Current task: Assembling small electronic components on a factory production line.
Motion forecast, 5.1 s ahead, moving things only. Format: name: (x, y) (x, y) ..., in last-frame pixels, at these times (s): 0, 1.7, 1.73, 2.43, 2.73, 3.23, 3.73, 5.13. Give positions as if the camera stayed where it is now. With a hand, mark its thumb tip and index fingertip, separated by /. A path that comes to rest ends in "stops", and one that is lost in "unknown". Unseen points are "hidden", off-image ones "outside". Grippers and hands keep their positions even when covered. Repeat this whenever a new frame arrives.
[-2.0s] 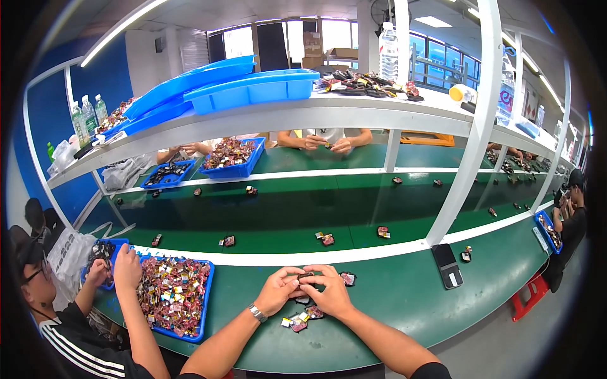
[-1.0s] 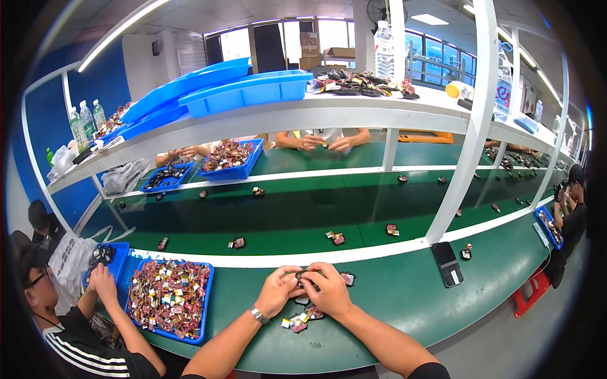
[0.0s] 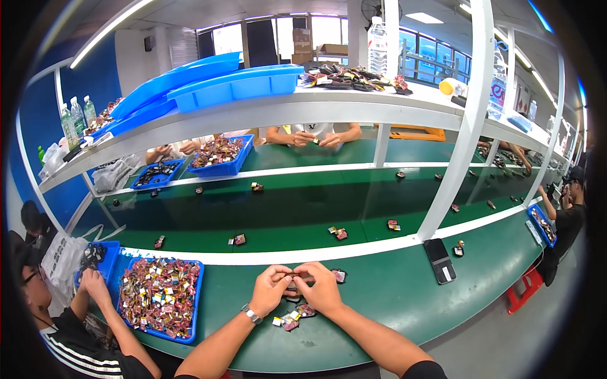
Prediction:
black casing with red circuit board: (292, 278) (255, 280) (256, 280) (267, 278) (273, 280) (286, 272) (290, 269) (279, 273)
right hand: (296, 278)/(296, 271) (298, 285)/(289, 272) (298, 285)/(288, 274) (296, 283)/(295, 280) (296, 289)/(293, 285) (291, 283)/(289, 279) (291, 283)/(286, 279) (292, 279)/(291, 275)

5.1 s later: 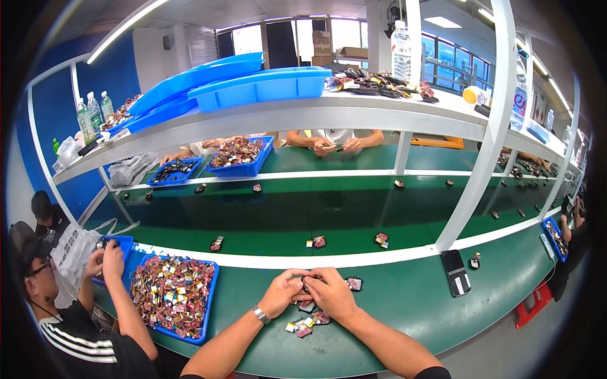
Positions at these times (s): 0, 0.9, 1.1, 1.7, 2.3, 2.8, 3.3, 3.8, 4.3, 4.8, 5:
black casing with red circuit board: (306, 285) (313, 287) (316, 281) (355, 263) (399, 240) stops
black casing with red circuit board: (318, 242) (318, 242) (318, 242) (326, 242) (275, 302) (275, 299) (290, 297) (294, 300) (306, 295) (304, 291) (305, 287)
right hand: (309, 285)/(309, 280) (311, 281)/(313, 273) (314, 276)/(314, 270) (338, 244)/(349, 232) (311, 292)/(307, 266) (318, 287)/(310, 273) (316, 291)/(316, 286) (314, 291)/(313, 287) (311, 293)/(310, 289) (310, 291)/(308, 285) (306, 292)/(304, 285)

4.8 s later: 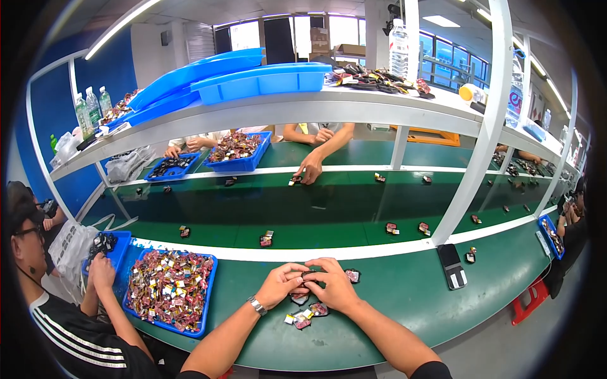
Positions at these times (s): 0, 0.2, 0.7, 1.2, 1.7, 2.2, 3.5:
black casing with red circuit board: (307, 276) (306, 273) (309, 274) (306, 271) (305, 274) (307, 275) (351, 232)
right hand: (308, 284)/(306, 277) (305, 284)/(302, 278) (310, 284)/(305, 277) (307, 282)/(301, 274) (309, 279)/(308, 273) (310, 277)/(309, 272) (353, 226)/(359, 221)

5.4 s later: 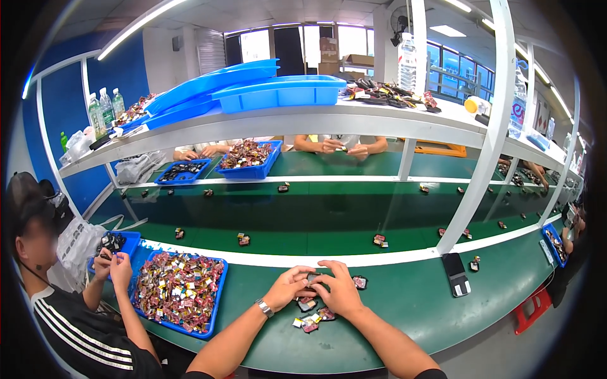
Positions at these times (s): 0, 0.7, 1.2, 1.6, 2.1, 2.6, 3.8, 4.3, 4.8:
right hand: (316, 287)/(316, 281) (316, 288)/(317, 284) (315, 287)/(312, 281) (316, 286)/(312, 279) (317, 286)/(313, 279) (317, 283)/(315, 276) (320, 284)/(318, 278) (317, 281)/(317, 276) (327, 270)/(324, 264)

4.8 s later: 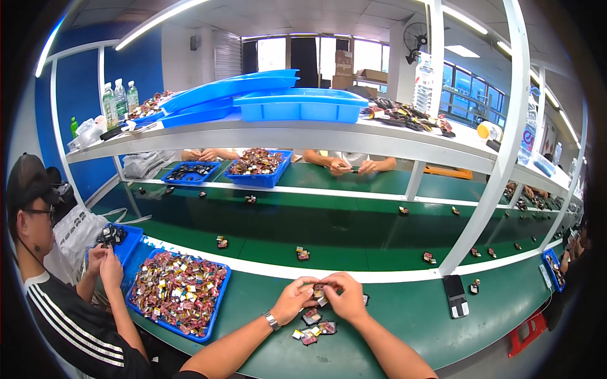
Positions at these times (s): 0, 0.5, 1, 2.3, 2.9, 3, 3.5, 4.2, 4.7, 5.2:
black casing with red circuit board: (320, 289) (354, 272) (383, 255) stops
black casing with red circuit board: (303, 254) (303, 254) (311, 279) (323, 287) (319, 288) (319, 289) (326, 289) (330, 287) (337, 286) (343, 281)
left hand: (311, 289)/(316, 282) (302, 281)/(291, 290) (332, 335)/(326, 334) (312, 290)/(318, 282) (311, 297)/(315, 284) (311, 297)/(315, 285) (310, 292)/(313, 285) stops
right hand: (330, 283)/(328, 278) (329, 253)/(340, 244) (332, 285)/(337, 266) (320, 294)/(321, 288) (320, 295)/(318, 291) (319, 295)/(318, 291) (316, 299)/(317, 295) (315, 299)/(313, 293) stops

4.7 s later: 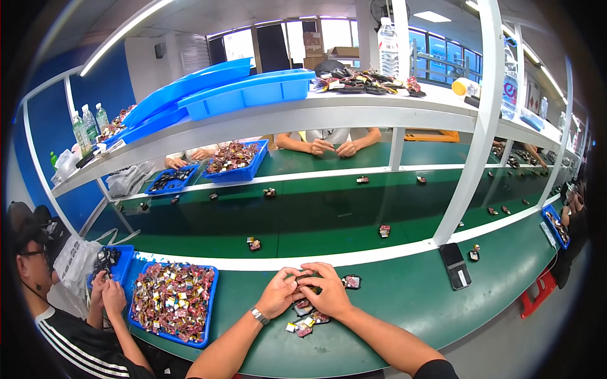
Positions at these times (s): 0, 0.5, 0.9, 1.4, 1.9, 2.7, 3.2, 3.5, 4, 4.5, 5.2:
black casing with red circuit board: (303, 280) (307, 275) (293, 280) (283, 282) (286, 280) (297, 281) (295, 279) (336, 237) (352, 235) stops
black casing with red circuit board: (254, 244) (254, 244) (254, 244) (254, 244) (254, 244) (254, 244) (254, 244) (254, 244) (284, 250) (304, 289) (271, 285)
left hand: (296, 281)/(297, 274) (296, 280)/(297, 272) (297, 280)/(298, 273) (298, 280)/(300, 273) (301, 281)/(301, 273) (301, 282)/(301, 275) (301, 284)/(301, 272) (275, 267)/(276, 263) outside (256, 339)/(249, 338) (299, 275)/(306, 269)
right hand: (304, 288)/(302, 281) (304, 285)/(302, 278) (305, 283)/(304, 278) (306, 285)/(303, 278) (307, 280)/(309, 276) (309, 281)/(310, 275) (308, 281)/(308, 274) (346, 228)/(353, 226) (294, 250)/(307, 236) (310, 272)/(315, 253) (313, 286)/(310, 272)

